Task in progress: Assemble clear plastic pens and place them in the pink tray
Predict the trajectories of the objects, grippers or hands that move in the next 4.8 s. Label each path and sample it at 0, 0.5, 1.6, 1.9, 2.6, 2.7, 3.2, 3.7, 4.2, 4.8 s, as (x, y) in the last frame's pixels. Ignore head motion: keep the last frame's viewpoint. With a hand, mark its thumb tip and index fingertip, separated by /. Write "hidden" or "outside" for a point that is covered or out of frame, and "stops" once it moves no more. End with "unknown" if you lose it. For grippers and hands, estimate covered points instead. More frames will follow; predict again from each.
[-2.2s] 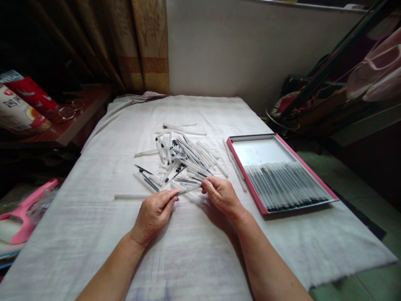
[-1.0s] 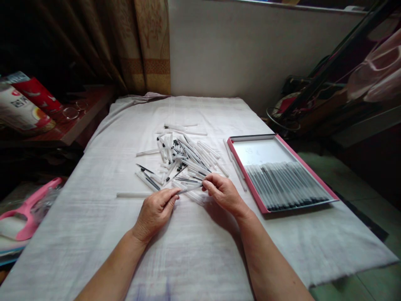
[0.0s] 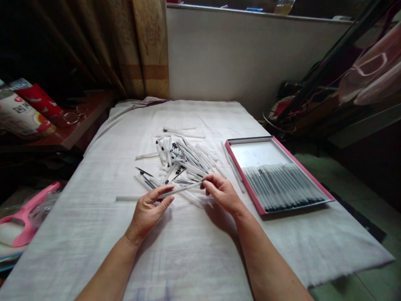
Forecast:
clear plastic pen: (177, 191) (154, 195) (174, 200) (179, 199) (179, 200) (179, 200) (179, 200) (199, 184) (274, 181) hidden
left hand: (173, 196)/(173, 188) (155, 183)/(161, 188) (178, 201)/(183, 194) (179, 203)/(184, 197) (179, 205)/(186, 199) (179, 205)/(186, 199) (180, 204)/(187, 198) (180, 198)/(184, 192) (181, 201)/(185, 195) (181, 200)/(185, 195)
right hand: (202, 183)/(201, 185) (188, 182)/(186, 185) (201, 179)/(204, 183) (197, 184)/(200, 188) (193, 194)/(191, 192) (192, 194)/(190, 192) (189, 192)/(189, 191) (221, 168)/(216, 170) (261, 161)/(260, 159) (236, 165)/(235, 165)

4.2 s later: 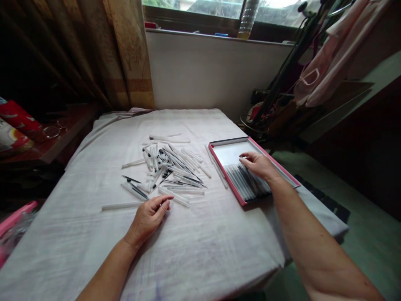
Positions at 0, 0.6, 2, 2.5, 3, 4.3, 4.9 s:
clear plastic pen: hidden hidden (163, 194) (164, 194) (165, 195) (152, 185) (167, 192)
black ink refill: hidden hidden (192, 175) (202, 164) (185, 177) hidden hidden
left hand: (169, 202)/(173, 197) (168, 202)/(173, 198) (163, 198)/(166, 191) (164, 199)/(166, 193) (165, 199)/(168, 193) (150, 192)/(151, 186) (163, 199)/(168, 190)
right hand: (240, 159)/(239, 157) (218, 164)/(217, 165) (201, 176)/(198, 174) (192, 172)/(192, 174) (178, 182)/(178, 182) (163, 182)/(162, 181) (182, 186)/(179, 183)

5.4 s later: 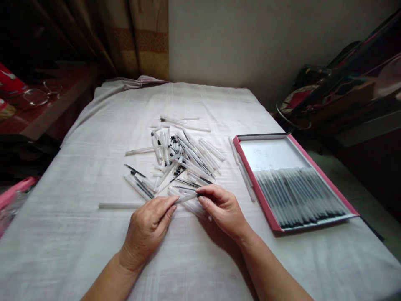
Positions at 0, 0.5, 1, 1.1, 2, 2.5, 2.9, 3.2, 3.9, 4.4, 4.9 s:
clear plastic pen: (178, 201) (180, 205) (180, 209) (180, 209) (182, 209) (182, 211) (181, 212) (185, 195) (155, 197) (159, 198) (165, 195)
left hand: (174, 209)/(181, 197) (176, 211)/(184, 202) (178, 215)/(184, 205) (179, 217)/(185, 206) (179, 215)/(186, 205) (179, 218)/(186, 207) (178, 215)/(183, 205) (166, 205)/(159, 188) (158, 204)/(163, 198) (167, 207)/(172, 193) (169, 207)/(171, 188)
right hand: (201, 198)/(195, 194) (200, 200)/(197, 204) (204, 208)/(199, 202) (204, 207)/(201, 208) (205, 206)/(202, 207) (204, 209)/(205, 216) (204, 210)/(210, 225) (212, 202)/(212, 214) (196, 181)/(195, 179) (193, 180)/(190, 179) (195, 185)/(192, 178)

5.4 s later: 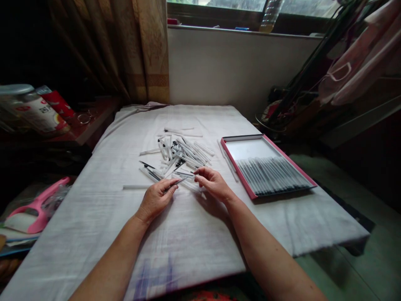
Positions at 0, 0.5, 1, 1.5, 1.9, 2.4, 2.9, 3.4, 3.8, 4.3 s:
clear plastic pen: (177, 182) (179, 184) (180, 186) (181, 186) (185, 181) (231, 160) (287, 164) (286, 168) hidden hidden
left hand: (176, 186)/(180, 180) (177, 189)/(183, 182) (178, 191)/(186, 184) (179, 192)/(187, 185) (183, 187)/(189, 181) (175, 184)/(177, 175) (175, 183)/(177, 175) (175, 184)/(177, 176) (175, 183)/(178, 176) (147, 169)/(148, 164)
right hand: (194, 178)/(193, 174) (192, 180)/(191, 176) (190, 185)/(187, 183) (190, 186)/(187, 184) (189, 181)/(190, 178) (245, 142)/(241, 144) (276, 155)/(276, 149) (276, 158)/(276, 155) (265, 149)/(264, 146) (196, 143)/(194, 141)

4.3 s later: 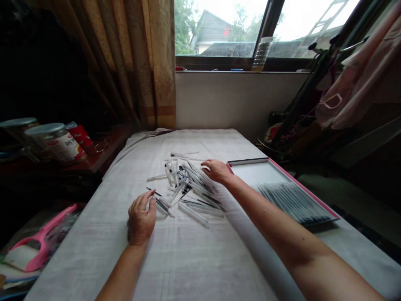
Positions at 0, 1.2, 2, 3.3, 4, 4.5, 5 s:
clear pen barrel: hidden hidden hidden (168, 213) (174, 206) (178, 211) (180, 213)
black ink refill: hidden hidden hidden hidden (202, 198) (212, 190) (200, 201)
left hand: (156, 198)/(156, 192) (156, 198)/(155, 188) (166, 202)/(170, 196) (168, 204)/(169, 204) (179, 209)/(180, 200) (185, 216)/(185, 206) (185, 217)/(188, 206)
right hand: (203, 168)/(201, 166) (172, 175)/(170, 173) (213, 193)/(208, 191) (215, 194)/(211, 194) (206, 201)/(204, 200) (213, 188)/(214, 185) (207, 194)/(210, 193)

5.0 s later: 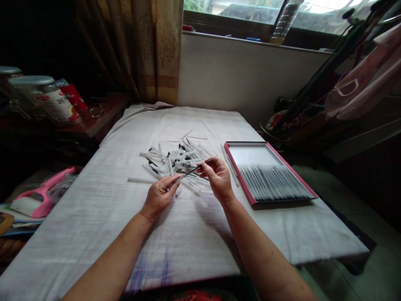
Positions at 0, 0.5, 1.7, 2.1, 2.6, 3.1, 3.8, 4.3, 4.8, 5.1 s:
clear pen barrel: (175, 180) (167, 173) (167, 176) (158, 175) (156, 172) (156, 172) (157, 173) (160, 174) (170, 178) (174, 180)
left hand: (179, 183)/(183, 175) (170, 178)/(173, 171) (172, 180)/(175, 173) (166, 174)/(166, 170) (162, 173)/(163, 169) (161, 172)/(163, 169) (162, 173)/(164, 169) (165, 174)/(167, 171) (174, 180)/(177, 175) (177, 183)/(180, 177)
right hand: (202, 164)/(205, 164) (182, 192)/(178, 190) (193, 175)/(194, 174) (199, 174)/(197, 173) (206, 169)/(204, 169) (191, 162)/(191, 162) (194, 162)/(190, 162) (191, 163)/(188, 164) (200, 166)/(198, 166) (201, 174)/(197, 170)

